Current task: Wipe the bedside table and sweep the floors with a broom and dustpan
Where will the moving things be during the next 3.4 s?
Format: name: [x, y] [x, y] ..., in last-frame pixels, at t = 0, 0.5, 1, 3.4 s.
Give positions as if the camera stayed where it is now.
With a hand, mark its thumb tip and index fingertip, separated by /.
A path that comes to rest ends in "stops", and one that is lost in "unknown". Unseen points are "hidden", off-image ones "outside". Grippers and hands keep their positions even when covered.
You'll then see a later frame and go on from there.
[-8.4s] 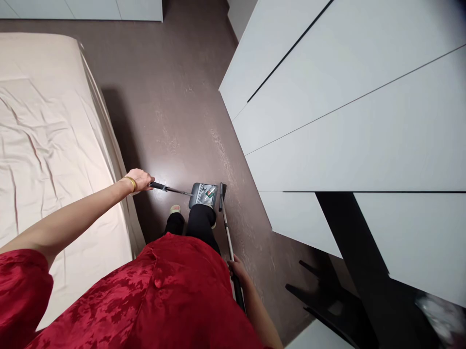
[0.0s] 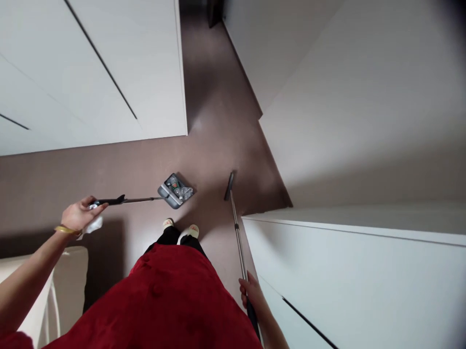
gray long-handled dustpan: [174, 191] [187, 174] [201, 165] [209, 171]
broom with metal pole and black grip: [237, 236] [220, 229] [264, 216] [254, 215]
white wipe: [93, 225] [136, 166] hidden [157, 167]
left hand: [108, 204]/[98, 207] [152, 158]/[144, 159] [186, 153]/[180, 152] [169, 156]/[161, 158]
right hand: [239, 278]/[242, 276] [212, 247]/[216, 248] [255, 227]/[257, 224] [245, 222]/[249, 221]

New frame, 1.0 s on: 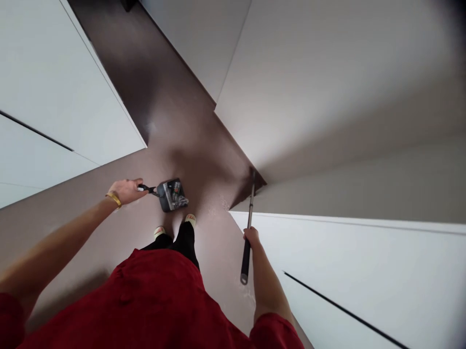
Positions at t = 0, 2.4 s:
gray long-handled dustpan: [171, 195] [183, 191]
broom with metal pole and black grip: [250, 217] [240, 215]
left hand: [148, 190]/[141, 190] [129, 199]/[120, 206]
right hand: [245, 231]/[246, 228] [235, 227]/[238, 222]

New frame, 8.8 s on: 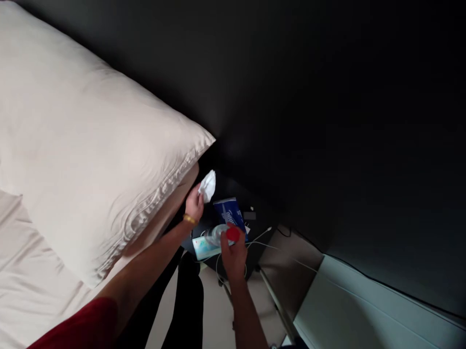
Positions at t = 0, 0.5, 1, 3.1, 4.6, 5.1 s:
white wipe: [208, 185] [238, 202] hidden [257, 210] [193, 195] [184, 211]
water bottle with red cap: [221, 235] [245, 266] [252, 204] [229, 181] stops
dark blue tissue pack: [231, 213] [231, 213] [231, 213] [197, 305] [243, 208] [237, 217]
small dark rectangular device: [250, 215] [250, 215] hidden [223, 293] [259, 200] [253, 202]
dark pen-like tool: hidden [196, 230] [196, 230] [196, 230] [196, 230] [208, 208]
left hand: [201, 192]/[201, 185] [228, 201]/[236, 201] [225, 199]/[227, 199] [248, 216]/[255, 210] [187, 203]/[192, 195] unknown
right hand: [224, 233]/[229, 226] [254, 277]/[264, 275] [251, 208]/[261, 199] [204, 296]/[208, 287] [253, 205]/[262, 199] unknown

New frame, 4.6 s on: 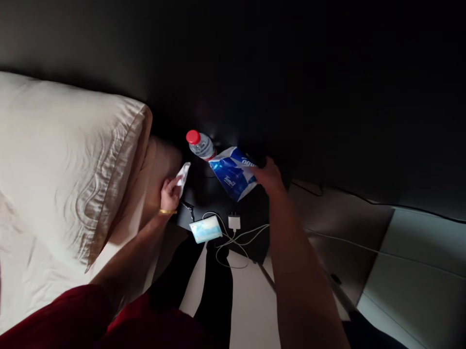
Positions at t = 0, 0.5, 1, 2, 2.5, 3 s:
white wipe: [183, 176] [181, 196] [180, 213] [181, 196] [195, 217] [266, 277]
dark blue tissue pack: [234, 173] [222, 183] stops
light blue and white packet: [206, 229] [206, 229] [206, 229] [202, 238] [217, 263] [220, 306]
white charger with cable: [234, 222] [234, 222] [234, 222] [225, 228] [234, 258] hidden
small dark rectangular device: [257, 160] [245, 163] stops
dark pen-like tool: [189, 207] [197, 184] [204, 163] stops

